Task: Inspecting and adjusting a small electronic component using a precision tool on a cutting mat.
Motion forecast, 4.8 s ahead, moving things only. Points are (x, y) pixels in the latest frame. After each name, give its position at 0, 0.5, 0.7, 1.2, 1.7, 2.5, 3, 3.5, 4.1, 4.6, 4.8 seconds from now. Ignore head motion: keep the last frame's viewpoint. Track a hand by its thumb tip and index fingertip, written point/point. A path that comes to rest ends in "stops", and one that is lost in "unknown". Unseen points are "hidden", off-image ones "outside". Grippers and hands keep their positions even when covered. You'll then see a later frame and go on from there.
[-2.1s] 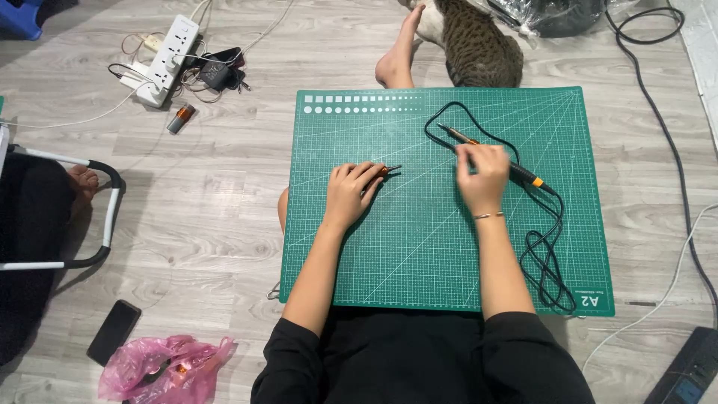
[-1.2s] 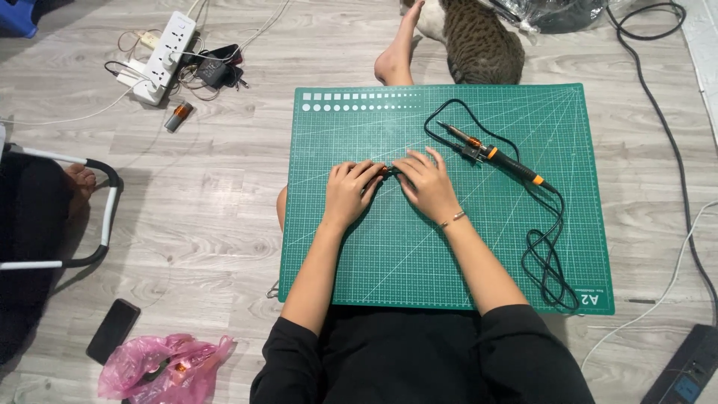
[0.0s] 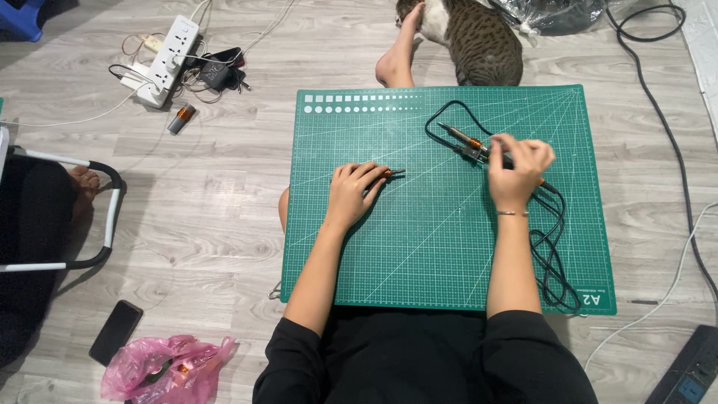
right hand: (494, 140)/(494, 137) (607, 152)/(610, 146) (596, 160)/(624, 145) (416, 177)/(403, 153) (410, 174)/(407, 171) (418, 170)/(418, 168) (450, 155)/(447, 151) (590, 143)/(584, 140) (416, 171)/(406, 150) (402, 176)/(395, 167) (406, 175)/(401, 171)

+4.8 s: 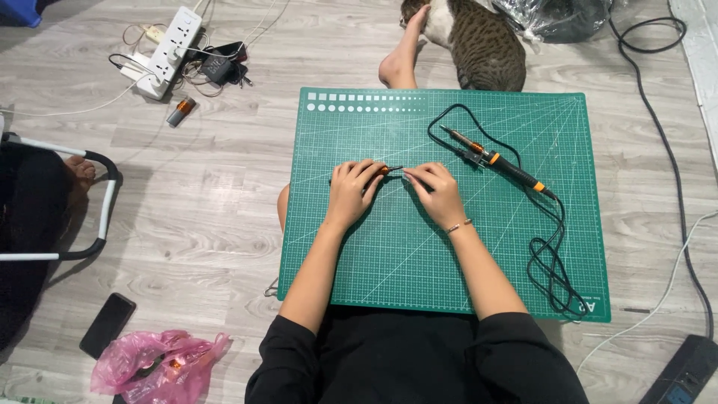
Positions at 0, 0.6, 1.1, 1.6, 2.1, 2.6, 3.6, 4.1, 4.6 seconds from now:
right hand: (409, 176)/(405, 172) (480, 147)/(476, 144) (563, 143)/(560, 135) (593, 158)/(597, 141) (547, 139)/(552, 138) outside (545, 179)/(539, 168) (674, 127)/(679, 129) (478, 140)/(485, 113)

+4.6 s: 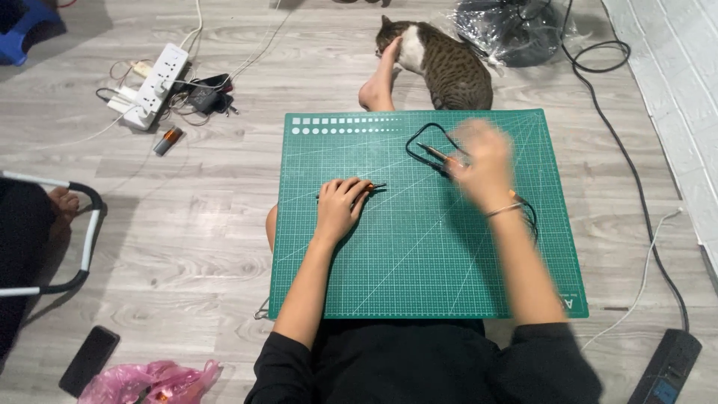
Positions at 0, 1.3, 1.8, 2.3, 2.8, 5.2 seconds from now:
right hand: (448, 156)/(452, 131) (419, 165)/(416, 163) (489, 152)/(486, 149) (398, 185)/(388, 161) (391, 188)/(391, 187) (651, 96)/(664, 48)

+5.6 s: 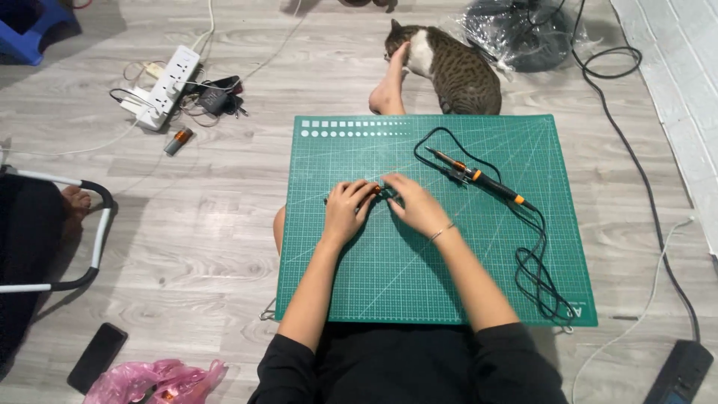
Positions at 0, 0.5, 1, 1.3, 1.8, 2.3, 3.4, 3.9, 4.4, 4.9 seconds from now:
right hand: (394, 201)/(384, 180) (399, 194)/(396, 189) (422, 177)/(421, 178) (481, 162)/(480, 162) (573, 175)/(572, 177) (572, 175)/(610, 178) (363, 289)/(378, 285) (401, 378)/(389, 394) (409, 388)/(395, 401) (387, 392)/outside

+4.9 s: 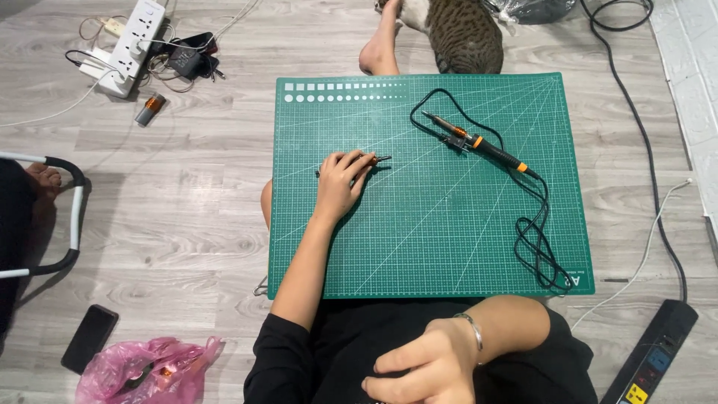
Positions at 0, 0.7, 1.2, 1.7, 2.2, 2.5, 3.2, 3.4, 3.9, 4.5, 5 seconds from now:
right hand: (385, 385)/(410, 397) (385, 383)/(387, 399) (394, 370)/(419, 393) (399, 370)/(414, 393) (385, 379)/(402, 394) (390, 379)/(411, 398) (391, 378)/(415, 398) (393, 374)/(407, 397) (411, 258)/(399, 266) (398, 163)/(396, 160) (406, 170)/(403, 167)

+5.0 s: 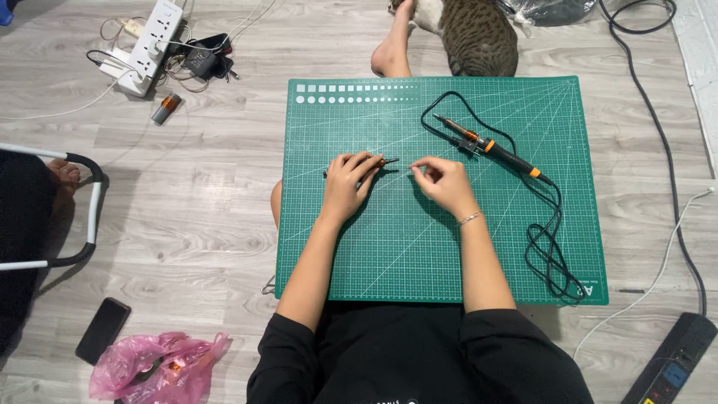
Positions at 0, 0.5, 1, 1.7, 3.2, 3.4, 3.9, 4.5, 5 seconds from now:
right hand: (416, 170)/(414, 167) (433, 157)/(431, 155) (433, 158)/(431, 155) (453, 149)/(454, 134) (409, 170)/(403, 158) stops

